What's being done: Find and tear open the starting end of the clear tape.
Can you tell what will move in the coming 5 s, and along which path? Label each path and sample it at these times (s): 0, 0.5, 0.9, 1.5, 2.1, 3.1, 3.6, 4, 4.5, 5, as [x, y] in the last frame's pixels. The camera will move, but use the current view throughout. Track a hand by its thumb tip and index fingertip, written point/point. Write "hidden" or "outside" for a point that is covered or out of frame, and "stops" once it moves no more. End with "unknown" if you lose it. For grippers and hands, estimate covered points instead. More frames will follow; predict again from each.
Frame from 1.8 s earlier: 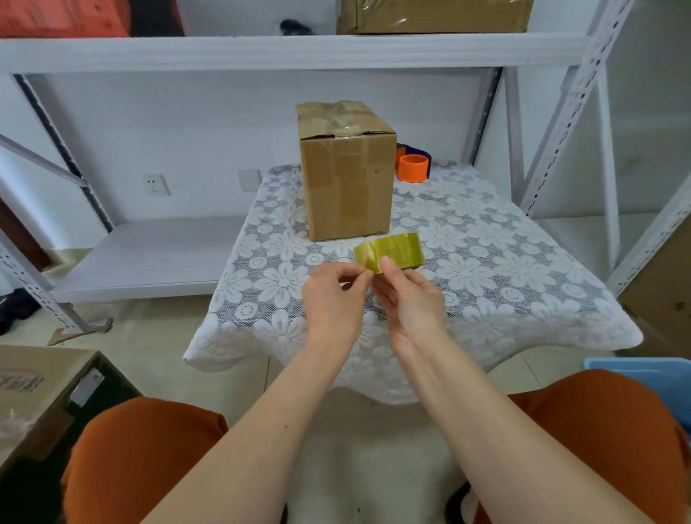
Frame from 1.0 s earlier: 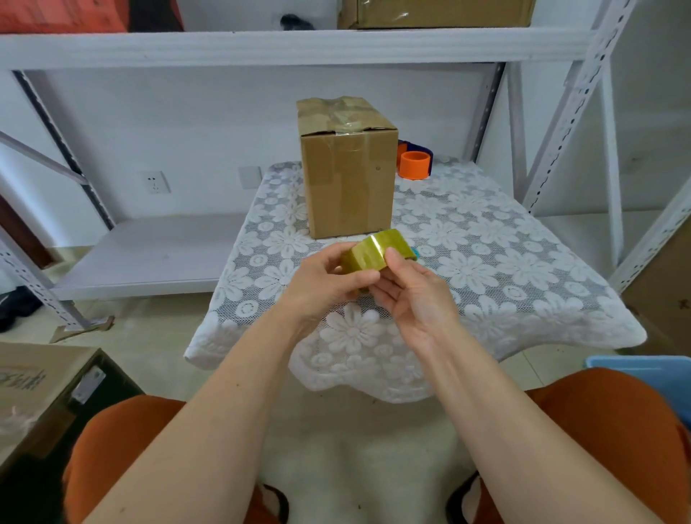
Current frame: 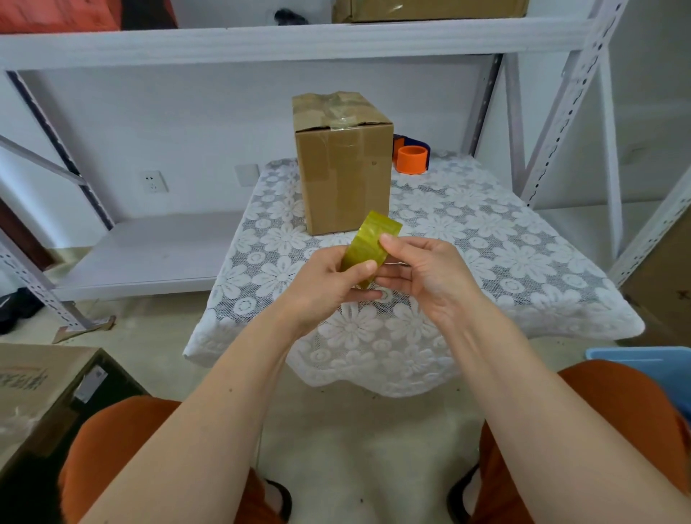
yellowish clear tape roll: [370, 245] [383, 234] [380, 236] [377, 239] [383, 250] [379, 251] [381, 251] [377, 250] [375, 253] [379, 256]
left hand: [374, 265]/[381, 264] [356, 246]/[349, 233] [369, 261]/[361, 251] [360, 262]/[355, 262] [365, 276]/[366, 271] [358, 274]/[358, 277] [357, 270]/[353, 263] [366, 267]/[356, 267] [347, 264]/[348, 263] [354, 266]/[359, 265]
right hand: [377, 239]/[376, 248] [389, 233]/[392, 240] [378, 242]/[381, 250] [376, 247]/[376, 255] [377, 260]/[379, 272] [377, 261]/[372, 266] [381, 256]/[377, 265] [377, 257]/[375, 264] [370, 262]/[370, 270] [381, 262]/[372, 262]

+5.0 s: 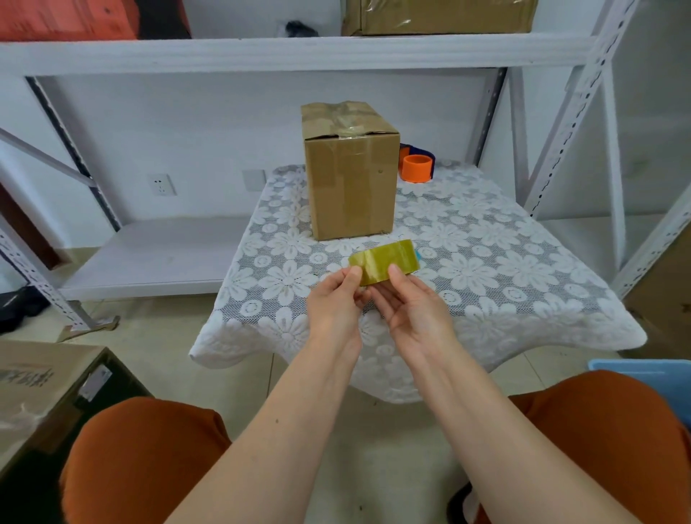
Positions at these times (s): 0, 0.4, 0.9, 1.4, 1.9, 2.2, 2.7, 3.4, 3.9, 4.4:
yellowish clear tape roll: [384, 261] [385, 261] [387, 258] [373, 265] [378, 271] [375, 272] [368, 271] stops
left hand: [360, 271]/[365, 270] [359, 269]/[361, 265] [350, 254]/[353, 247] [376, 265]/[375, 257] [385, 269]/[376, 259] [372, 263]/[366, 259] [367, 261]/[366, 255] [364, 249]/[363, 253] [359, 245]/[360, 248] [363, 266]/[359, 256]
right hand: [386, 268]/[377, 268] [391, 265]/[386, 263] [403, 248]/[396, 253] [385, 243]/[393, 225] [388, 243]/[384, 248] [385, 242]/[378, 247] [382, 252]/[370, 246] [378, 243]/[376, 246] [371, 249]/[377, 257] [374, 260]/[377, 263]

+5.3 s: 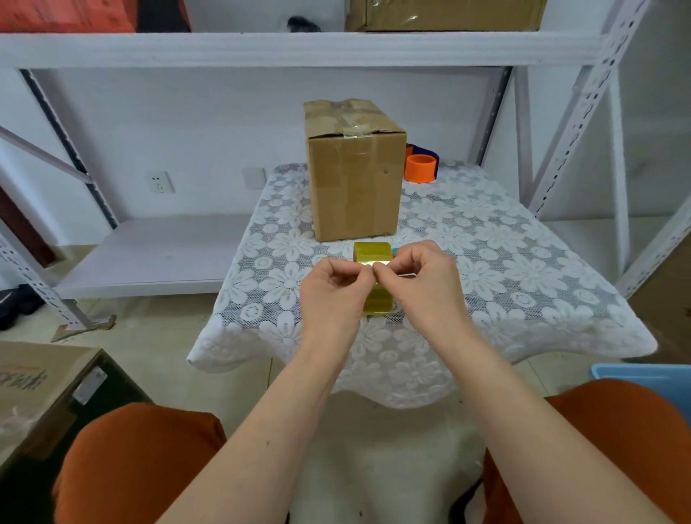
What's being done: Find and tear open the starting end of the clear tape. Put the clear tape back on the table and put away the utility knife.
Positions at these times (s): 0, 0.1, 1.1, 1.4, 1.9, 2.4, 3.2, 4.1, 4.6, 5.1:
yellowish clear tape roll: [374, 278] [374, 277] [376, 278] [378, 277] [406, 246] [470, 200] [450, 174] stops
small teal utility knife: [395, 252] [395, 252] [395, 252] [395, 252] [395, 252] [395, 252] [395, 252] [424, 234] [478, 200] [489, 170]
left hand: [371, 271]/[367, 269] [371, 269]/[366, 269] [355, 274]/[370, 255] [384, 282]/[381, 259] [405, 233]/[405, 228] [434, 196]/[438, 188] [424, 200]/[429, 176] [387, 215]/[398, 230] [425, 215]/[430, 218] [435, 184]/[444, 184]
right hand: [375, 266]/[387, 275] [374, 268]/[387, 275] [377, 268]/[377, 257] [381, 266]/[385, 271] [405, 256]/[412, 239] [455, 216]/[466, 227] [450, 192]/[445, 173] [396, 261]/[403, 254] [451, 203]/[461, 210] [484, 188]/[482, 180]

